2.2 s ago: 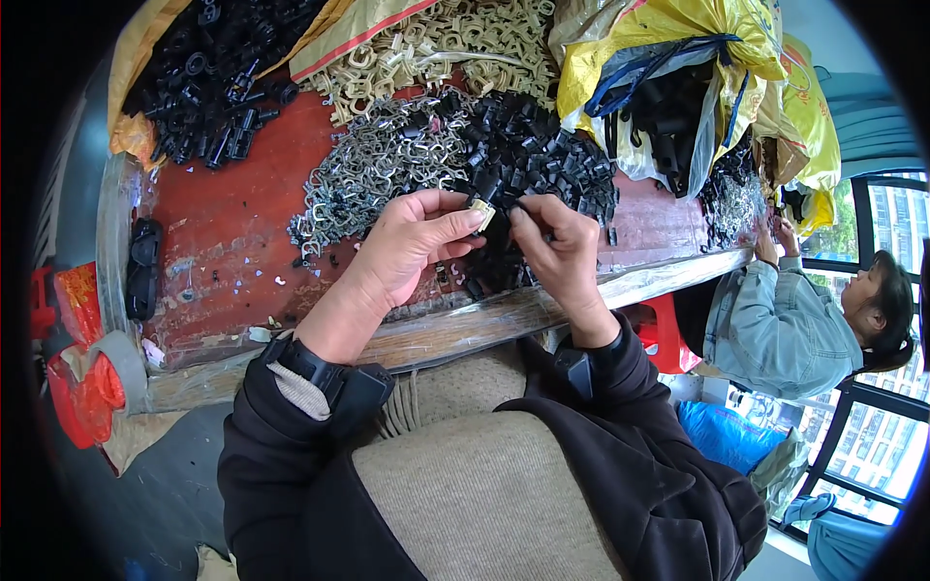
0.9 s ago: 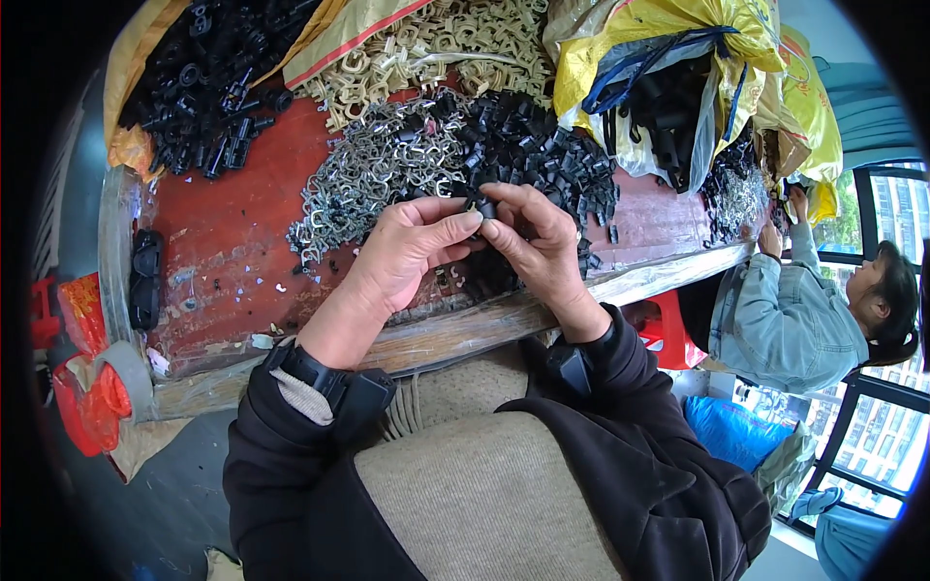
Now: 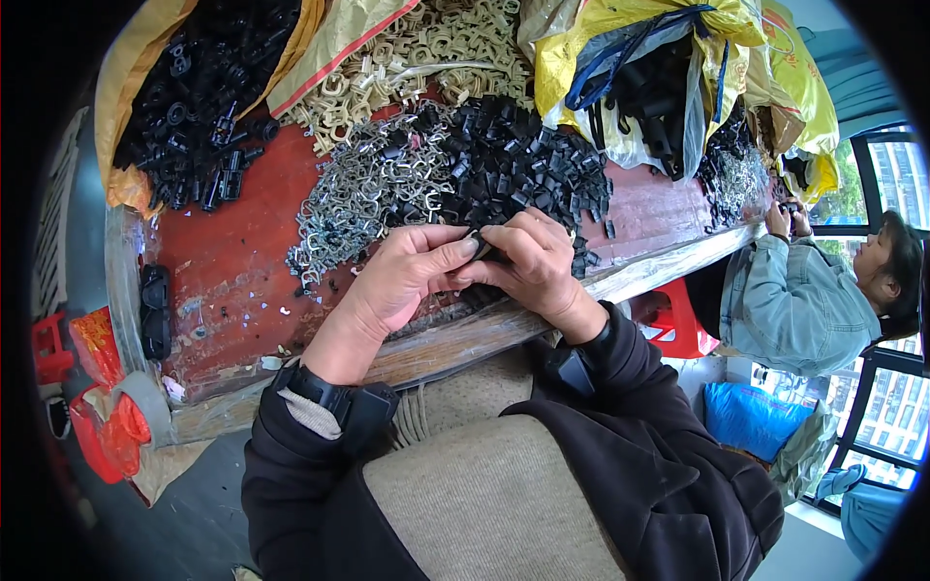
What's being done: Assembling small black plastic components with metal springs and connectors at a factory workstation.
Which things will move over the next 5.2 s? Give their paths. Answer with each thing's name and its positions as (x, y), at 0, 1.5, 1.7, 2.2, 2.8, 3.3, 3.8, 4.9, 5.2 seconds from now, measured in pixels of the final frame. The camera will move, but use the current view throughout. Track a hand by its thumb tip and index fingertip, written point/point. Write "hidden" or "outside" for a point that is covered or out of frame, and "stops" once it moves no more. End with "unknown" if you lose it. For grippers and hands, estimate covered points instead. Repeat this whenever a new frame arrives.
black cylindrical handle with loop: hidden (628, 190) (627, 200) (567, 235) (518, 263) (506, 260) (474, 270) (467, 305) (467, 299)
left hand: (466, 239)/(483, 241) (475, 240)/(485, 230) (477, 241)/(484, 231) (469, 234)/(478, 223) (481, 253)/(479, 243) (472, 242)/(473, 236) (467, 252)/(472, 237) (456, 214)/(504, 182) (456, 226)/(496, 199)
right hand: (463, 275)/(486, 228) (646, 186)/(615, 161) (644, 191)/(613, 157) (592, 201)/(534, 198) (544, 217)/(511, 211) (546, 214)/(511, 211) (486, 287)/(472, 238) (454, 344)/(443, 284) (455, 332)/(444, 287)

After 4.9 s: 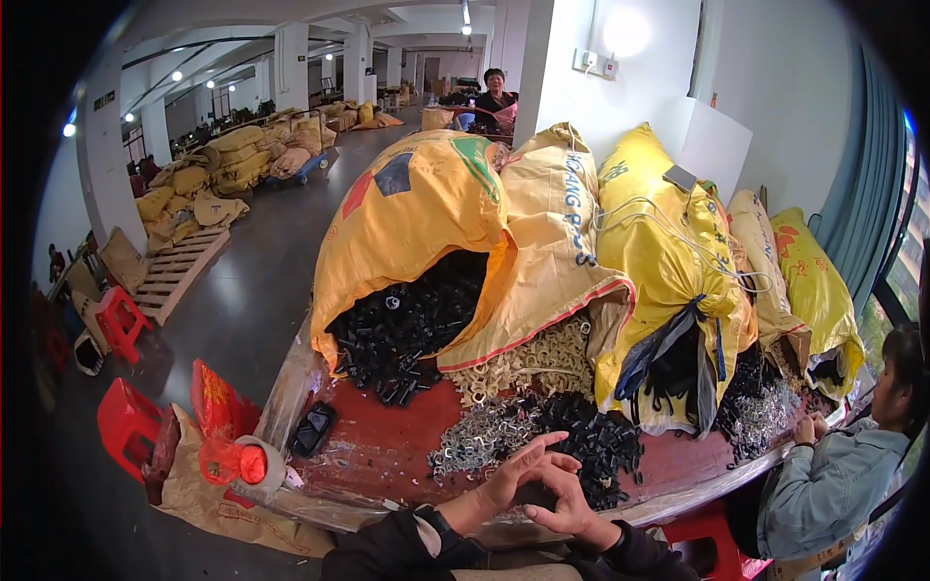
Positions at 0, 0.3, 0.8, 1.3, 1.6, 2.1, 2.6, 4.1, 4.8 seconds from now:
black cylindrical handle with loop: (535, 494) (535, 494) (642, 536) hidden hidden hidden hidden hidden hidden
black plastic tubular core: hidden hidden hidden hidden (396, 375) (434, 395) (450, 415) (496, 468) (493, 454)
left hand: (539, 446)/(566, 438) (537, 454)/(560, 447) (492, 450)/(494, 435) (435, 405)/(421, 383) (416, 400)/(409, 380) (425, 382)/(434, 387) (448, 402)/(457, 408) (500, 481)/(507, 470) (501, 465)/(509, 455)
right hand: (523, 509)/(524, 481) (525, 507)/(523, 487) (653, 520)/(626, 529) (633, 580)/(634, 576) (615, 575)/(617, 573) (615, 550)/(606, 543) (508, 478)/(507, 466) (511, 470)/(514, 462) (512, 463)/(515, 460)

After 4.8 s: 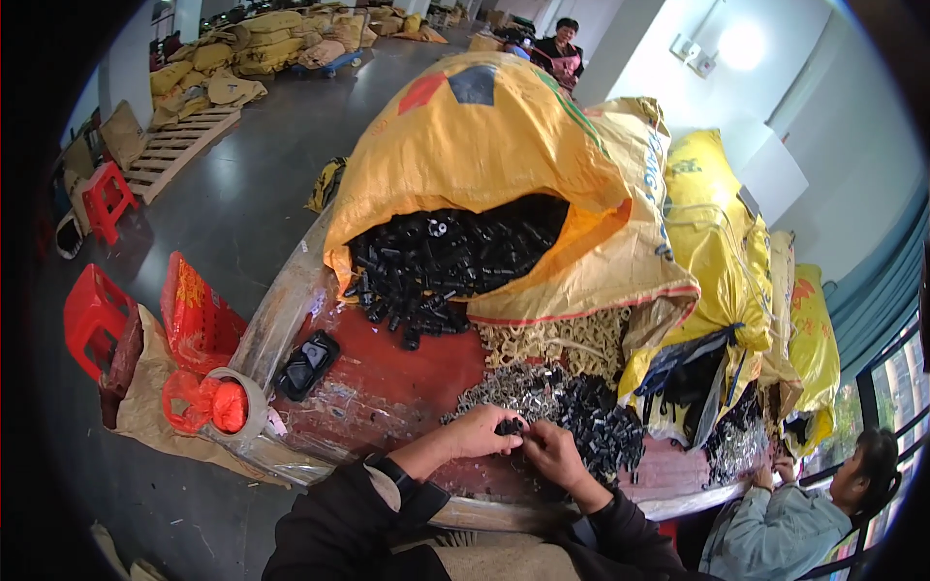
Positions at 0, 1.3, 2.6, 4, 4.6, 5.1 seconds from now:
black plastic tubular core: (510, 427) (507, 441) (501, 403) (504, 407) (503, 412) (505, 420)
small metal spring: hidden hidden (511, 431) (525, 422) stops
left hand: (517, 441)/(526, 431) (509, 459)/(504, 448) (510, 416)/(508, 408) (520, 422)/(517, 419) (519, 429)/(518, 425) (522, 433)/(526, 422)
right hand: (526, 440)/(530, 436) (528, 422)/(529, 412) (517, 437)/(519, 428) (529, 424)/(529, 427) (538, 422)/(535, 426) (540, 428)/(536, 433)

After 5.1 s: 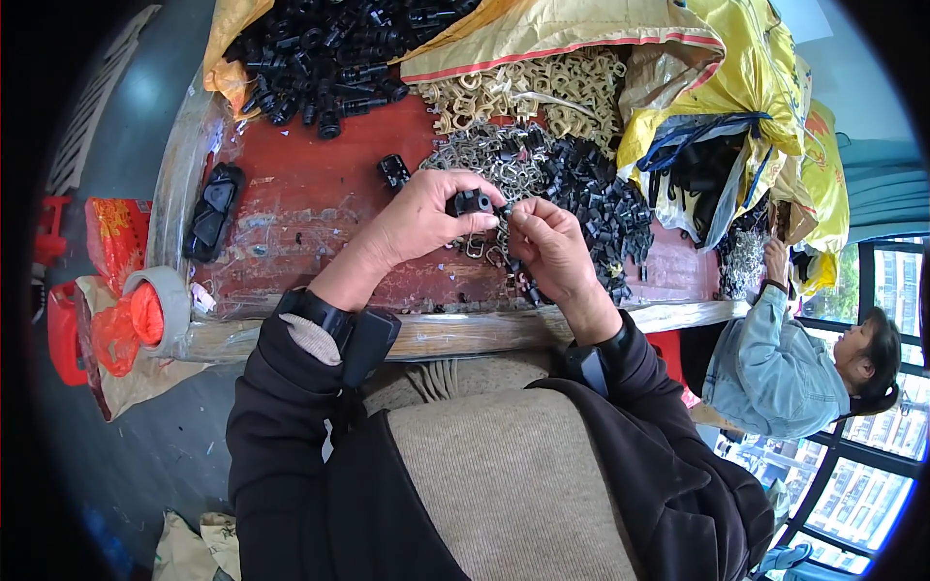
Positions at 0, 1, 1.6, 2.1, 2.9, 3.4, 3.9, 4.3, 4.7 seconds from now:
left hand: (494, 220)/(498, 204) (496, 216)/(485, 215) (496, 227)/(488, 228) (498, 218)/(490, 218) (498, 219)/(492, 219) (499, 215)/(493, 213) (498, 225)/(492, 225) (498, 218)/(495, 220) (504, 220)/(502, 216)
right hand: (519, 211)/(515, 218) (500, 225)/(502, 227) (506, 228)/(501, 233) (505, 224)/(500, 233) (505, 224)/(505, 235) (507, 224)/(504, 235) (508, 227)/(506, 238) (507, 227)/(505, 237) (515, 220)/(515, 233)

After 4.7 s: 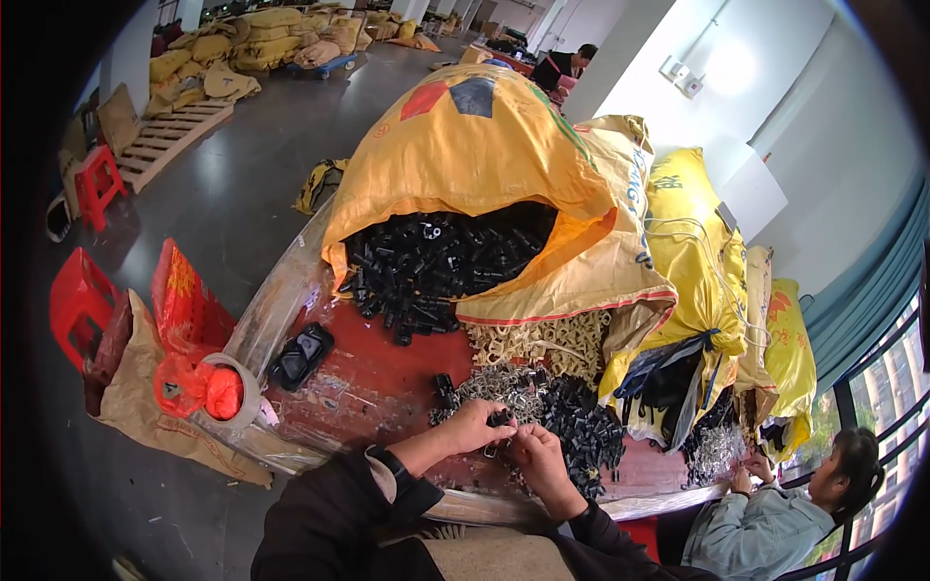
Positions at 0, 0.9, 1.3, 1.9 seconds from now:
black plastic tubular core: (500, 418) (502, 423) (499, 422) (462, 387)
left hand: (513, 432)/(511, 429) (512, 430)/(504, 423) (514, 438)/(508, 438) (480, 396)/(475, 387)

